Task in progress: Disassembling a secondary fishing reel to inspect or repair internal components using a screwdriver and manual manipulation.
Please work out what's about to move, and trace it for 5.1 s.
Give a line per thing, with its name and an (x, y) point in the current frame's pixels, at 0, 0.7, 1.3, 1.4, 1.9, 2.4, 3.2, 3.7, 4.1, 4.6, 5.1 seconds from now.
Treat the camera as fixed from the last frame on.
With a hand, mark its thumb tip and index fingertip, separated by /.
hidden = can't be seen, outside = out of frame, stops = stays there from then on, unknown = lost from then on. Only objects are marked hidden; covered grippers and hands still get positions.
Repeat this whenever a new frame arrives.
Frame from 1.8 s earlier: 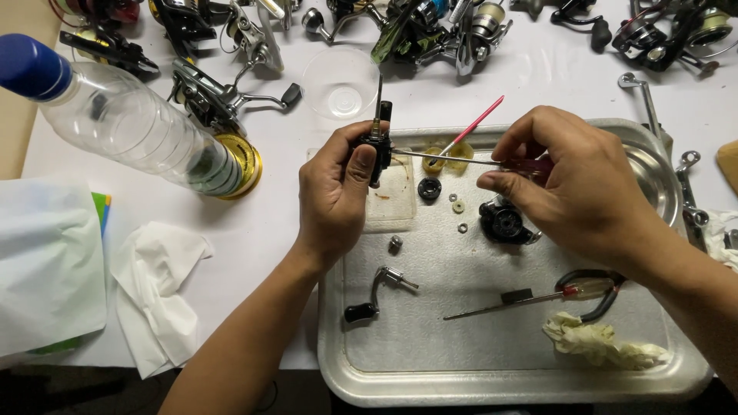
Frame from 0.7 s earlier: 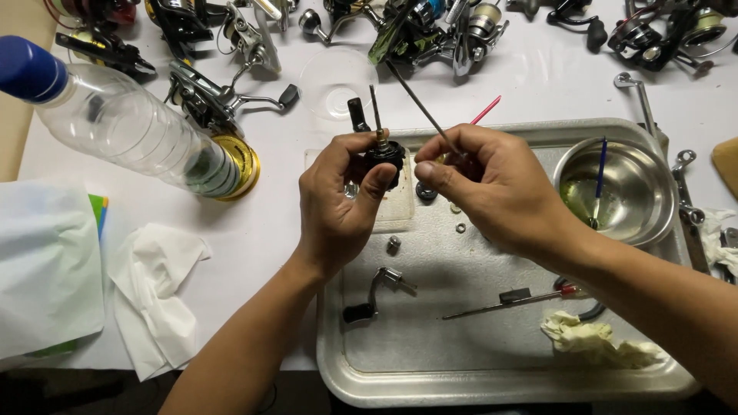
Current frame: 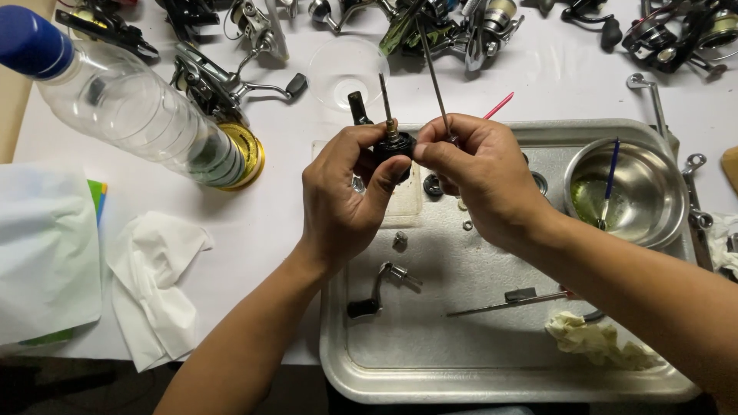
black fishing reel body: (393, 151) (348, 133) (355, 145) (356, 148) (357, 150) (357, 155) (346, 157) (356, 163) (350, 169) (350, 169) (340, 174)
red-handled screwdriver: (447, 129) (433, 159) (474, 177) (477, 182) (468, 201) (465, 205) (462, 209) (466, 214) (463, 218) (451, 221) (454, 226)
left hand: (404, 161)/(389, 136) (330, 121)/(321, 124) (331, 117)/(343, 134) (334, 118)/(342, 136) (336, 120)/(338, 137) (334, 128)/(334, 141) (315, 133)/(327, 140) (332, 144)/(334, 142) (327, 151)/(332, 148) (322, 154)/(334, 148) (308, 160)/(324, 156)
right hand: (414, 150)/(420, 154) (413, 180)/(412, 177) (489, 189)/(477, 179) (494, 189)/(484, 183) (491, 198)/(478, 214) (480, 197)/(475, 231) (461, 227)/(473, 213) (482, 216)/(475, 227) (473, 207)/(465, 244) (465, 226)/(445, 231) (465, 221)/(448, 241)

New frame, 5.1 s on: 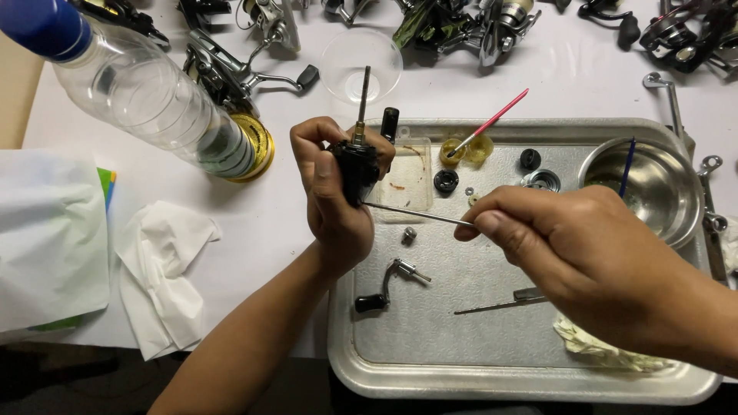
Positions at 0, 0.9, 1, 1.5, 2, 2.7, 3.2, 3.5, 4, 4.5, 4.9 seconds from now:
black fishing reel body: (357, 169) (356, 166) (357, 163) (377, 171) (381, 172) (382, 181) (389, 180) (386, 177) stops
red-handled screwdriver: (470, 225) (460, 225) (463, 218) (483, 220) (485, 217) (482, 219) (483, 239) (484, 244) (490, 226) (499, 210) (494, 214)
left hand: (327, 154)/(341, 150) (325, 150)/(340, 144) (321, 144)/(344, 141) (357, 144)/(360, 146) (359, 142)/(367, 150) (359, 150)/(375, 160) (368, 151)/(381, 162) (367, 148)/(380, 157) (363, 149)/(375, 154) (366, 144)/(374, 149) (359, 144)/(373, 149)
right hand: (484, 220)/(463, 240) (471, 239)/(473, 232) (474, 232)/(468, 220) (497, 226)/(489, 230) (501, 223)/(492, 228) (498, 225)/(484, 228) (500, 245)/(497, 230) (498, 234)/(476, 226) (489, 242)/(480, 241) (512, 205)/(499, 197) (509, 238)/(479, 207)

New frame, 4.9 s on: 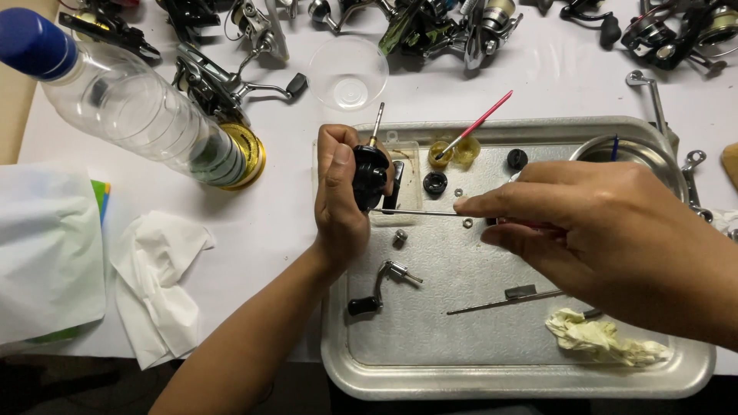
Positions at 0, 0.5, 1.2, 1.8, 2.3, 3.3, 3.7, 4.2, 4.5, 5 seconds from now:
red-handled screwdriver: (476, 214) (475, 214) (474, 207) (480, 202) (485, 205) (481, 204) (485, 194) (486, 193) (484, 202) (483, 206)
right hand: (492, 238)/(462, 208) (484, 219)/(475, 215) (478, 216)/(476, 198) (484, 210)/(498, 200) (498, 214)/(503, 206) (483, 211)/(509, 207) (483, 197)/(517, 187) (495, 202)/(504, 183) (500, 207)/(499, 199) (500, 207)/(504, 210)

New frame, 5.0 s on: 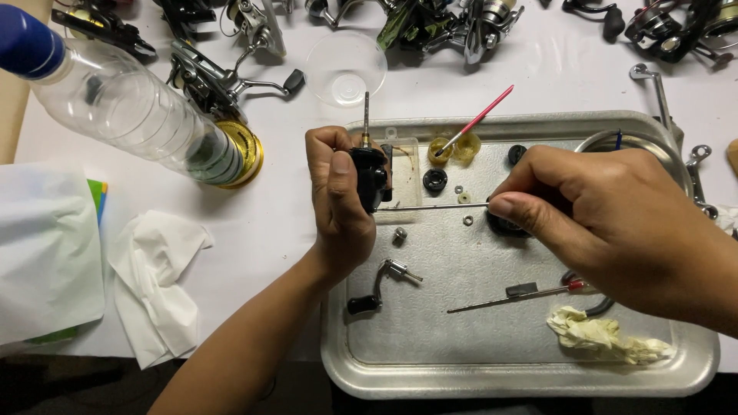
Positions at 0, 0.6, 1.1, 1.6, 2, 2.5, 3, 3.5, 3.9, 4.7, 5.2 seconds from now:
right hand: (501, 206)/(505, 208) (491, 218)/(502, 182) (492, 203)/(508, 182) (498, 204)/(505, 219) (491, 202)/(510, 189) (501, 202)/(506, 200) (493, 191)/(523, 184) (492, 200)/(519, 177) (487, 202)/(508, 188) (487, 206)/(493, 202) (487, 208)/(505, 195)

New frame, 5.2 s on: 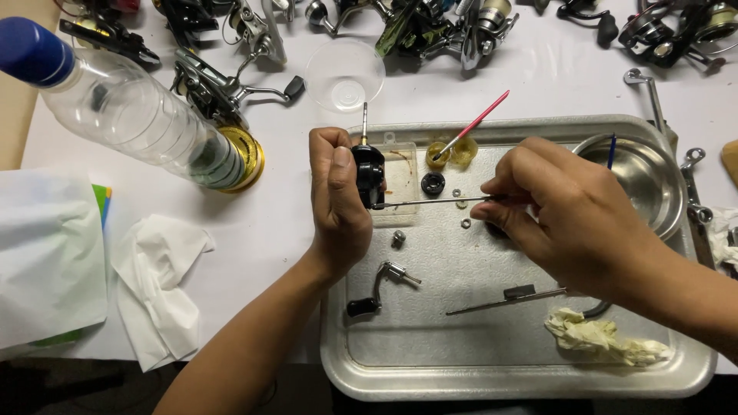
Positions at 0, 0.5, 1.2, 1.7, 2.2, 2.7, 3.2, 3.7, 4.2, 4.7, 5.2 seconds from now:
black fishing reel body: (368, 175) (368, 174) (364, 166) (358, 141) (362, 141) (381, 154) (384, 155) (388, 151) (392, 155) (391, 152) (388, 149)
red-handled screwdriver: (479, 198) (482, 196) (467, 168) (528, 109) (541, 132) (515, 179) (511, 184) (506, 169) (504, 168) (497, 171) (495, 173)
left hand: (341, 153)/(355, 157) (339, 152)/(354, 160) (336, 150)/(344, 156) (321, 131)/(337, 134) (330, 135)/(331, 131) (357, 146)/(376, 140) (364, 149)/(378, 139) (380, 148)/(374, 138) (385, 149)/(381, 138) (384, 145)/(380, 137) (381, 144)/(378, 134)
right hand: (479, 211)/(497, 198) (477, 202)/(504, 195) (449, 195)/(452, 193) (533, 148)/(522, 105) (578, 147)/(566, 125) (545, 181)/(532, 175) (538, 183)/(529, 180) (520, 179)/(520, 162) (514, 175)/(520, 161) (508, 171)/(508, 169) (494, 186)/(501, 162)

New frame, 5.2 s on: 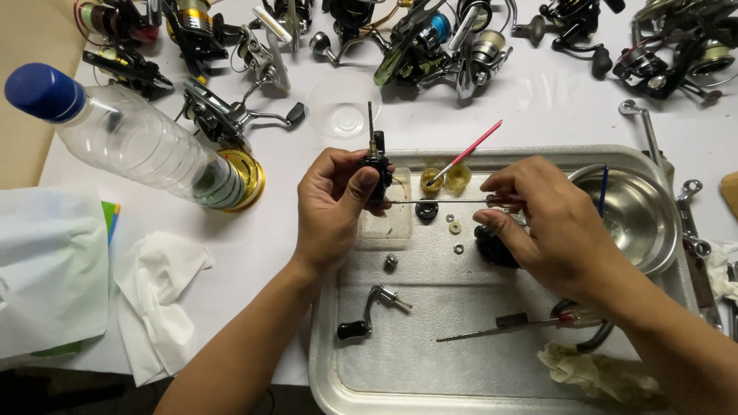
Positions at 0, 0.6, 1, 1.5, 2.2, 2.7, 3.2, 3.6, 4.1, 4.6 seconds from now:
black fishing reel body: (376, 178) (374, 178) (373, 177) (370, 175) (368, 173) (355, 171) (351, 171) (300, 154) (306, 171) (314, 178)
red-handled screwdriver: (482, 202) (478, 202) (478, 203) (478, 203) (492, 187) (422, 170) (405, 166) (408, 177) (435, 179) (426, 202)
left hand: (368, 173)/(368, 162) (366, 171)/(365, 162) (365, 171)/(366, 162) (363, 166)/(364, 161) (355, 162)/(360, 161) (337, 165)/(344, 162) (339, 162)/(339, 157) (263, 142)/(300, 142) (263, 148)/(317, 147) (281, 150)/(319, 161)
right hand: (481, 214)/(489, 191) (477, 214)/(490, 199) (486, 205)/(486, 199) (481, 211)/(488, 198) (497, 196)/(485, 177) (388, 189)/(398, 199) (377, 187)/(373, 187) (399, 195)/(391, 184) (443, 204)/(437, 176) (434, 211)/(426, 195)

